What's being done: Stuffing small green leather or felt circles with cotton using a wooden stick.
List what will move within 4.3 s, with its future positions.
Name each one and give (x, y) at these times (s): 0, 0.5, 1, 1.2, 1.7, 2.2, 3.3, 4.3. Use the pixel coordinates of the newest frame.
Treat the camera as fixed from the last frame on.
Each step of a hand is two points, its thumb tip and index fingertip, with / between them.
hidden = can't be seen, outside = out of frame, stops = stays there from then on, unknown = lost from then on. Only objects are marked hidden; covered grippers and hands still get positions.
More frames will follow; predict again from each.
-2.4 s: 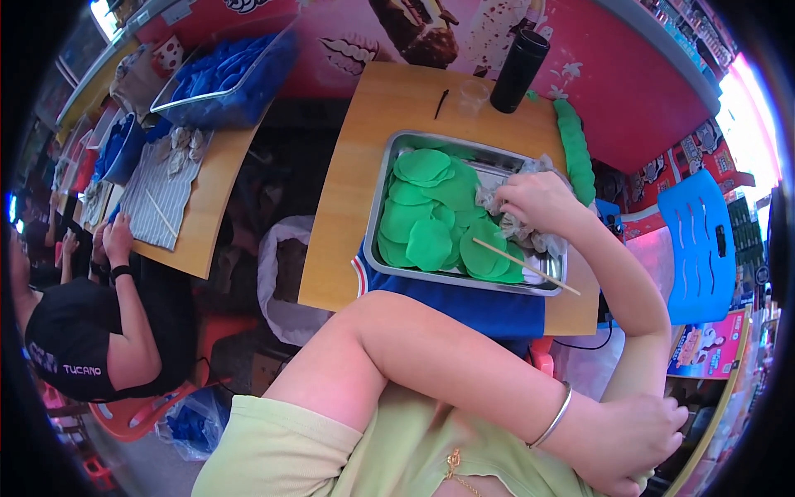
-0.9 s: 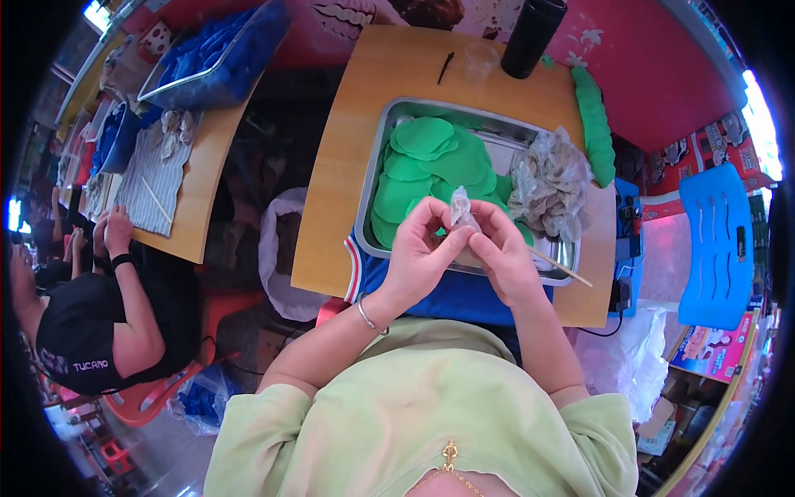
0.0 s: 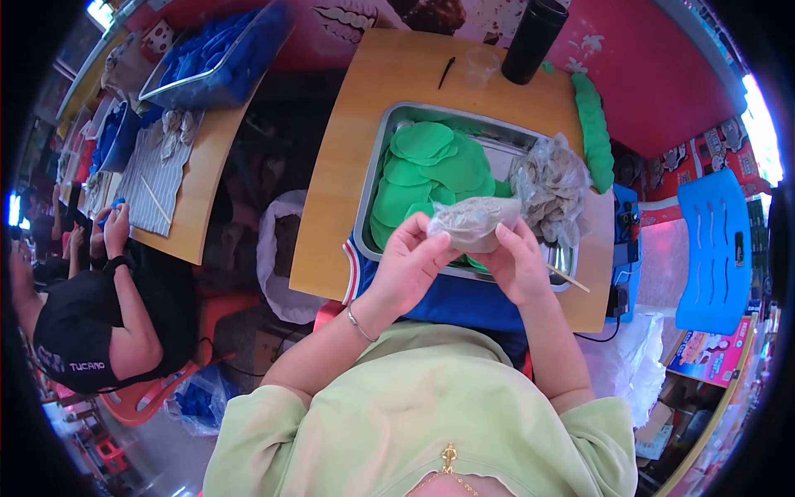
crumpled beige plastic-like filler: (475, 224) (504, 227) (486, 268) (476, 290) (487, 267) (474, 251) (463, 249) (465, 245)
green fabric circle pouch: (420, 211) (420, 211) (420, 211) (420, 211) (420, 211) (426, 212) (443, 227) (452, 224)
left hand: (442, 229)/(439, 225) (460, 248)/(456, 223) (487, 268)/(498, 262) (485, 274)/(495, 277) (448, 242)/(441, 242) (442, 233)/(431, 229) (440, 233)/(438, 232) (450, 244)/(444, 234)
right hand: (502, 223)/(488, 199) (503, 232)/(499, 229) (499, 245)/(495, 226) (485, 317)/(491, 226) (492, 274)/(491, 254) (486, 252)/(482, 238) (466, 247)/(465, 232) (462, 243)/(468, 232)

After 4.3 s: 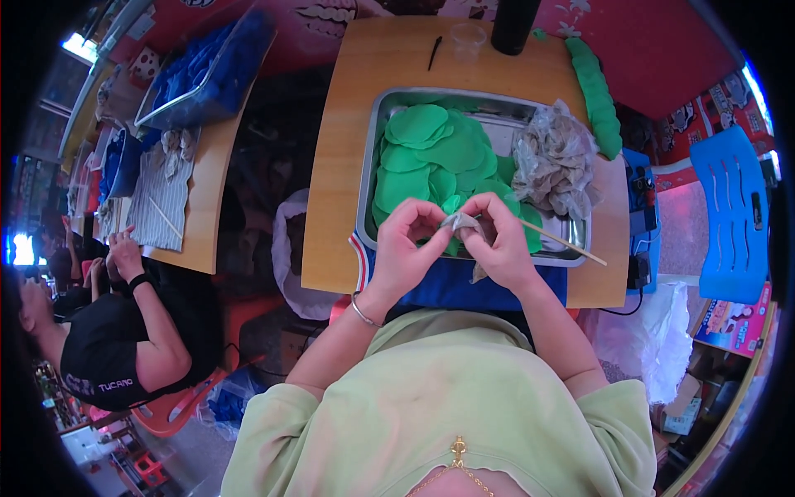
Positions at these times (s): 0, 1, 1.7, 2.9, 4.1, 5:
crumpled beige plastic-like filler: (468, 227) (471, 225) (474, 229) (481, 213) (502, 209) (497, 214)
green fabric circle pouch: (452, 207) (454, 207) (443, 207) (449, 206) (463, 235) (456, 226)
left hand: (453, 228)/(446, 218) (452, 221)/(447, 216) (451, 220)/(449, 215) (470, 222)/(462, 216) (463, 199)/(480, 190) (459, 196)/(466, 189)
right hand: (466, 226)/(471, 214) (464, 223)/(473, 210) (466, 223)/(470, 215) (501, 215)/(484, 200) (502, 214)/(497, 191) (501, 216)/(492, 198)

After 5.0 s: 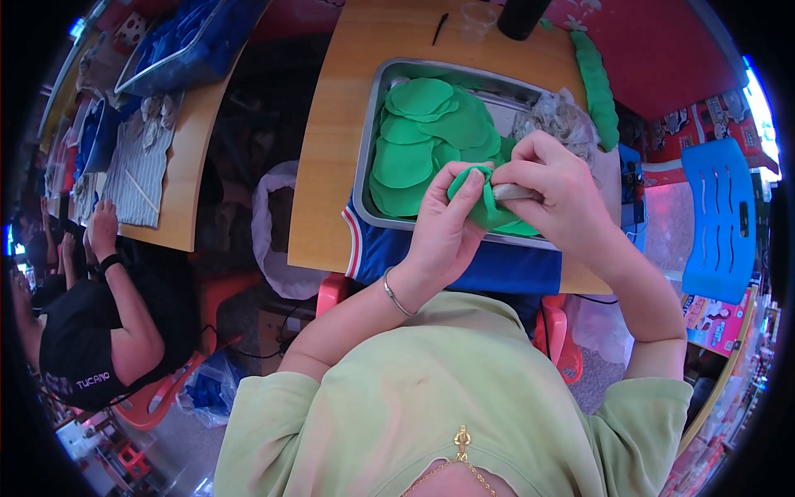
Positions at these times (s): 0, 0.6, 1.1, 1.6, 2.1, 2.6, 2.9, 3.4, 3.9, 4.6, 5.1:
crumpled beige plastic-like filler: (512, 193) (507, 197) (502, 204) (501, 186) (512, 194) (509, 196) (519, 195) (500, 196) (494, 198) hidden hidden
green fabric circle pouch: (481, 200) (471, 193) (478, 194) (473, 183) (480, 189) (478, 180) (487, 182) (484, 196) (474, 198) (481, 200) (484, 203)
left hand: (474, 171)/(481, 164) (463, 170)/(467, 162) (465, 172)/(477, 168) (478, 175)/(482, 165) (480, 174)/(483, 161) (487, 173)/(485, 155) (496, 181)/(496, 160) (488, 147)/(515, 168) (478, 209)/(468, 197) (483, 205)/(482, 197) (485, 198)/(479, 194)
right hand: (515, 194)/(509, 176) (522, 213)/(519, 197) (515, 208)/(509, 190) (513, 188)/(503, 173) (509, 191)/(514, 176) (501, 197)/(508, 174) (510, 194)/(515, 157) (512, 197)/(523, 174) (502, 201)/(513, 188) (501, 203)/(506, 195) (502, 202)/(505, 192)

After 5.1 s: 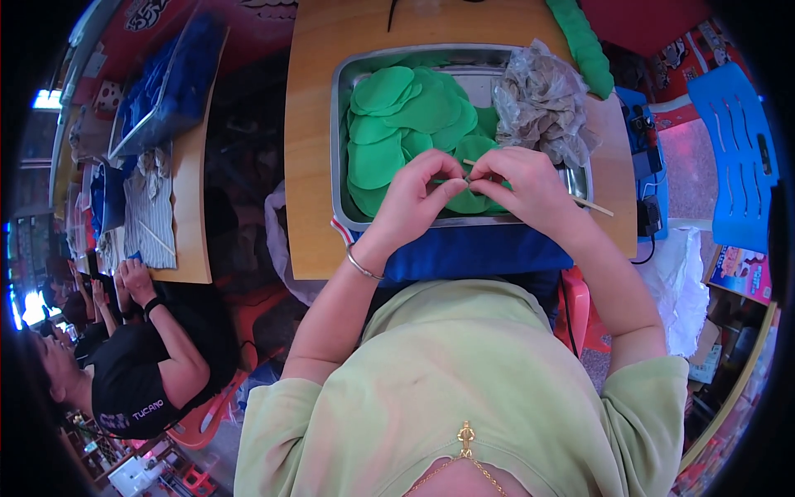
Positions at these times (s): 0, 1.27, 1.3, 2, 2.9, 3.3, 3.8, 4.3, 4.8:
green fabric circle pouch: (465, 189) (457, 191) (457, 191) (453, 185) (455, 181) (487, 149) (576, 207) (478, 149) (451, 157)
left hand: (466, 183)/(459, 179) (460, 201)/(463, 171) (461, 204)/(464, 172) (457, 196)/(451, 164) (460, 198)/(456, 169) (408, 147)/(442, 128) (362, 128)/(468, 109) (481, 177)/(478, 131) (437, 142)/(447, 141)
right hand: (484, 184)/(485, 173) (483, 205)/(494, 185) (483, 205)/(495, 185) (487, 207)/(476, 176) (478, 190)/(483, 171) (496, 154)/(495, 128) (507, 181)/(488, 101) (497, 109)/(494, 96) (452, 153)/(481, 144)

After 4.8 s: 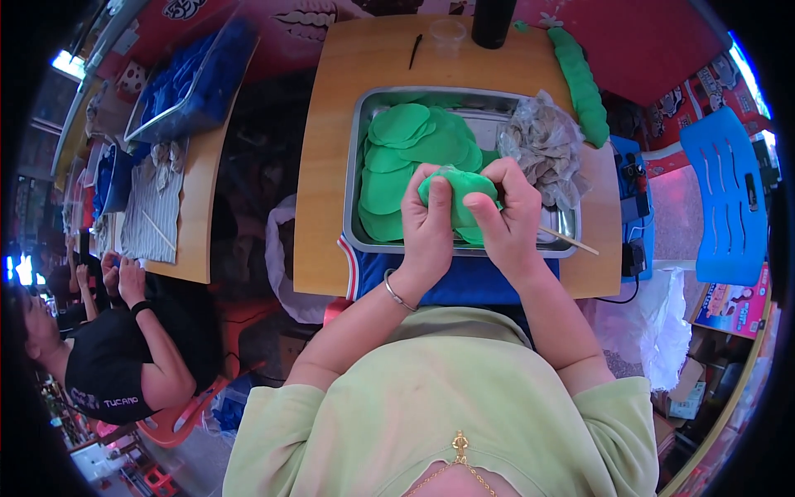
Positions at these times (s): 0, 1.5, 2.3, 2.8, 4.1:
green fabric circle pouch: (460, 190) (501, 207) (617, 158) (597, 139) (595, 146)
left hand: (449, 176)/(456, 176) (495, 219)/(498, 201) (616, 158)/(621, 131) (631, 205)/(631, 205) unknown
right hand: (462, 186)/(486, 180) (517, 220)/(530, 197) (624, 162)/(625, 156) (606, 128)/(606, 128) (538, 144)/(538, 121)

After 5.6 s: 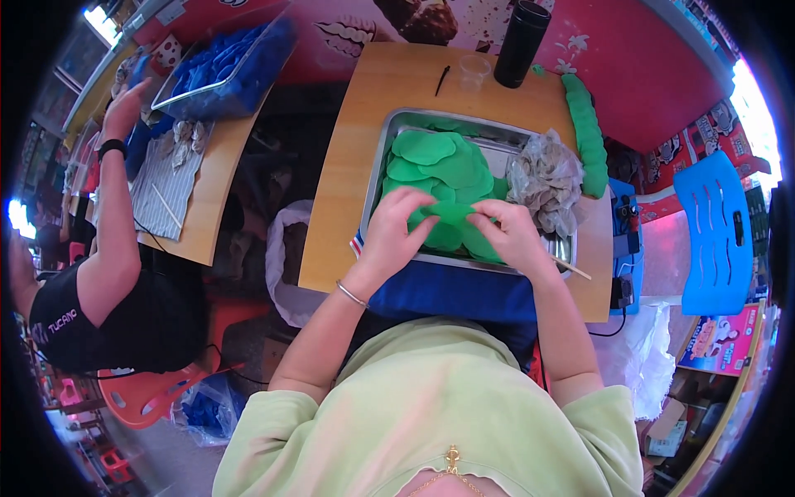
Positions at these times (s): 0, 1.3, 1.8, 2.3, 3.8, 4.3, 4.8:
green fabric circle pouch: (448, 219) (455, 213) (466, 198) (460, 204) (454, 190) (464, 184) (461, 196)
left hand: (437, 216)/(432, 203) (467, 227)/(453, 222) (465, 209)/(460, 206) (461, 203)/(456, 204) (461, 192)/(459, 190) (454, 188)/(455, 181) (462, 191)/(458, 192)
right hand: (475, 221)/(474, 213) (476, 224)/(476, 213) (482, 202)/(484, 193) (473, 204)/(472, 198) (471, 194)/(472, 182) (476, 192)/(476, 182) (477, 193)/(476, 186)

